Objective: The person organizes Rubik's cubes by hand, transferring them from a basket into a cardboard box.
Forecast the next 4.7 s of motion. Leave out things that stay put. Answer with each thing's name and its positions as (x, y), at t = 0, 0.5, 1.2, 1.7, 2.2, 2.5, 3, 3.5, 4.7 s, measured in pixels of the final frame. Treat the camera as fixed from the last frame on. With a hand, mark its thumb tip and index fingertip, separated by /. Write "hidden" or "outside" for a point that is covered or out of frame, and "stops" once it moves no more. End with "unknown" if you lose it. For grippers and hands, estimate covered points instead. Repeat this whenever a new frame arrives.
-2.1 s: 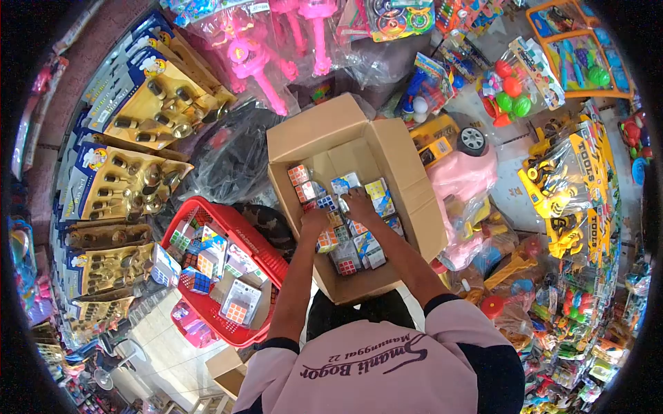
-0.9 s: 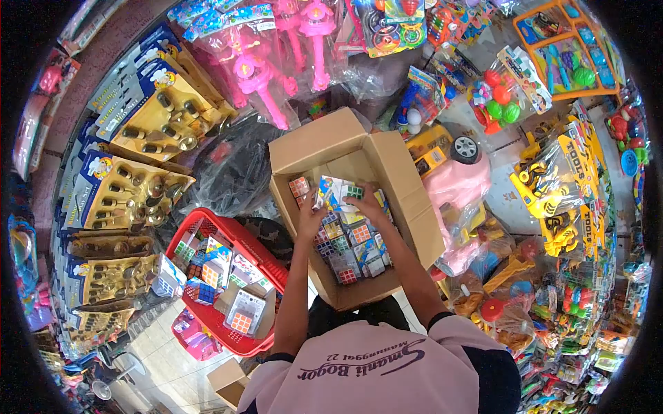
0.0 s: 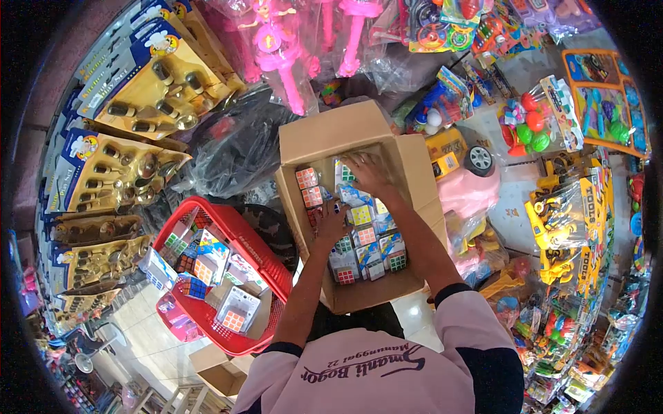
packaged cube with green and blue faces: (159, 270) (159, 270) (159, 270) (159, 270) (159, 270) (159, 270) (159, 270) (159, 268) (171, 287)
small loose puzzle cube: hidden hidden hidden hidden hidden hidden hidden (215, 296) (183, 279)
left hand: (352, 229)/(347, 208) (356, 226)/(347, 207) (355, 223)/(346, 207) (341, 330)/(343, 327) (313, 340)/(309, 335) (283, 351)/(281, 347) (222, 365)/(224, 358) (179, 303)/(154, 296) (162, 307)/(165, 296)
right hand: (355, 181)/(344, 158) (356, 182)/(339, 164) (353, 195)/(351, 166) (370, 310)/(370, 304) (356, 340)/(356, 333) (327, 338)/(329, 331) (261, 370)/(261, 366) (213, 303)/(209, 291) (193, 291)/(185, 270)

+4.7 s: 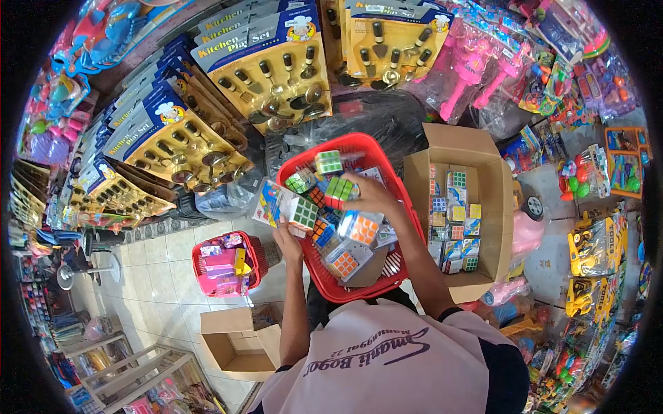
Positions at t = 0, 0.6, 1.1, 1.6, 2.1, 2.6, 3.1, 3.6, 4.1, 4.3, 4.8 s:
packaged cube with green and blue faces: (287, 208) (291, 227) (333, 259) (391, 265) (465, 258) (487, 249) (481, 194) (470, 182) (465, 184) (468, 182) (471, 183)
small loose puzzle cube: (339, 191) (362, 211) (366, 231) (416, 237) (454, 241) (482, 244) (461, 197) stops
left hand: (281, 217)/(283, 210) (284, 238)/(285, 230) (327, 259)/(332, 245) (398, 272)/(401, 257) (464, 256)/(460, 250) (483, 248)/(482, 241) (460, 200)/(455, 186) (466, 199)/(462, 181) (464, 201)/(459, 181) (466, 199)/(462, 177) (461, 196)/(458, 175)
right hand: (346, 206)/(346, 184) (363, 225)/(363, 197) (364, 250)/(377, 225) (436, 265)/(431, 246) (483, 292)/(498, 271) (495, 271)/(503, 252) (483, 205)/(492, 195) (472, 197)/(478, 186) (470, 193)/(473, 187) (469, 197)/(476, 185) (466, 195)/(474, 180)

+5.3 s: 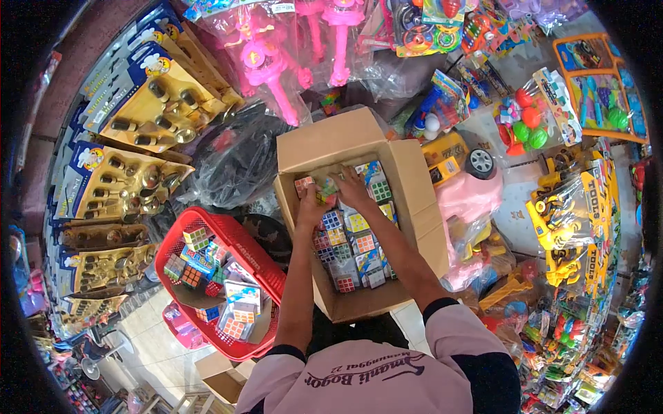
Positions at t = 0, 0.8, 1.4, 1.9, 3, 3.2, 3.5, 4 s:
small loose puzzle cube: (326, 193) hidden hidden hidden hidden hidden (329, 211) (329, 211)
left hand: (332, 202)/(320, 189) (333, 205)/(332, 194) (329, 203)/(329, 193) (332, 212)/(332, 194) (322, 212)/(325, 200) (324, 214)/(325, 205) (337, 239)/(337, 225) (327, 346)/(329, 338)
right hand: (341, 191)/(333, 176) (346, 194)/(338, 181) (359, 187)/(342, 176) (351, 189)/(338, 176) (338, 220)/(334, 201) (338, 225)/(335, 206) (348, 251)/(352, 239) (353, 347)/(351, 343)

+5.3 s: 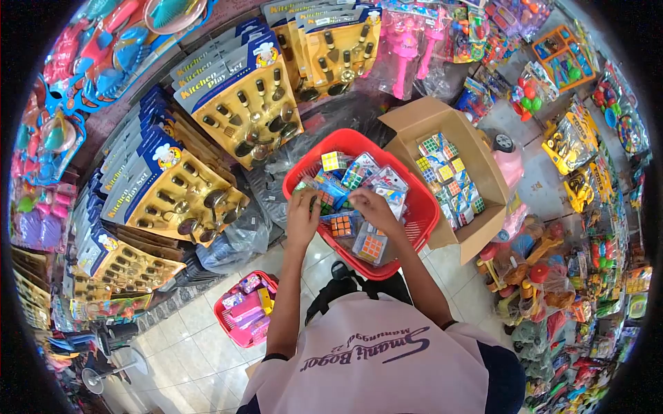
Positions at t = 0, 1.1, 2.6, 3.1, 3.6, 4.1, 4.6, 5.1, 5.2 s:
plastic-wrapped puzzle cube: (306, 190) (319, 191) (456, 220) (420, 141) (409, 147) (394, 168) (400, 160) (408, 151) (404, 156)
plastic-wrapped puzzle cube: (355, 198) (363, 163) (492, 205) (448, 143) (422, 144) (418, 153) (420, 155) (434, 139) (434, 135)
left hand: (318, 201)/(315, 192) (308, 187)/(308, 175) (469, 199)/(462, 201) (435, 135)/(425, 129) (418, 147)/(410, 137) (410, 175)/(405, 169) (421, 164)/(410, 162) (432, 152)/(424, 134) (428, 161)/(417, 145)
right hand: (351, 204)/(352, 200) (372, 178)/(374, 156) (480, 206)/(478, 203) (442, 150)/(441, 143) (416, 157)/(415, 145) (415, 161)/(415, 158) (420, 164)/(417, 159) (428, 152)/(427, 140) (427, 148)/(431, 135)

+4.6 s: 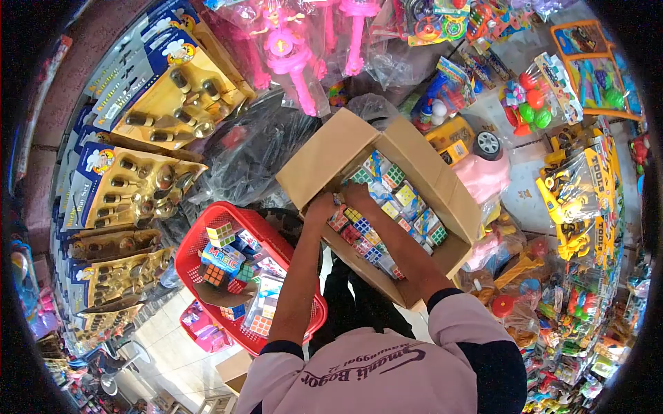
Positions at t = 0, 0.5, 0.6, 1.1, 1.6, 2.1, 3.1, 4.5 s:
plastic-wrapped puzzle cube: (340, 198) (351, 187) (352, 181) (337, 181) (331, 186) stops
left hand: (343, 207)/(330, 202) (352, 201)/(341, 176) (350, 208)/(335, 185) (363, 225)/(341, 196) (366, 234)/(346, 206) (364, 232)/(345, 202) (343, 209)/(337, 191) (328, 328)/(325, 323)
right hand: (346, 202)/(344, 192) (349, 196)/(353, 175) (350, 189)/(359, 168) (340, 196)/(347, 178) (333, 196)/(333, 177) (334, 193)/(339, 175) (343, 198)/(341, 184) (368, 333)/(368, 327)

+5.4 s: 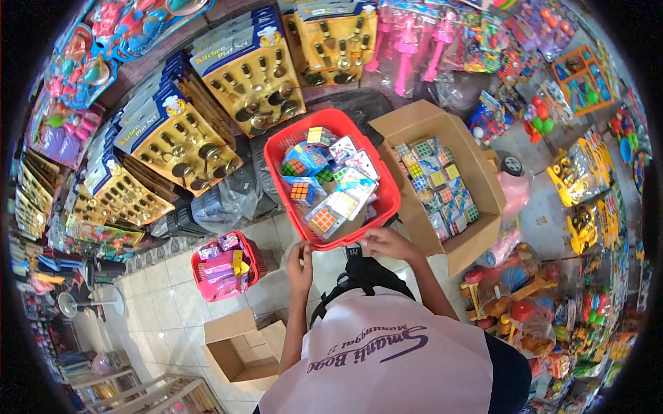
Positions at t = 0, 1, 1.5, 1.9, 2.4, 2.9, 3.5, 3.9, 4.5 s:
orange-faced cube in blue-yellow package: (351, 195) (357, 189) (327, 185) (293, 192) (291, 208) (310, 216) (388, 214) (412, 216) (420, 227)
orange-faced cube in gray package: (327, 217) (327, 217) (327, 217) (327, 217) (332, 211) (352, 209) (418, 215) (437, 207) (442, 216)
left hand: (309, 247)/(308, 244) (315, 188)/(308, 172) (303, 180)/(311, 179) (279, 198)/(284, 189) (276, 203)/(285, 200) (299, 201)/(309, 199) (384, 199)/(390, 204) (407, 205)/(412, 205) (416, 217)/(418, 218)
right hand: (365, 246)/(365, 245) (347, 215)/(338, 192) (329, 205)/(320, 178) (332, 206)/(337, 191) (340, 208)/(346, 199) (362, 192)/(360, 193) (439, 206)/(435, 206) (431, 247)/(432, 229) (437, 217)/(435, 201)

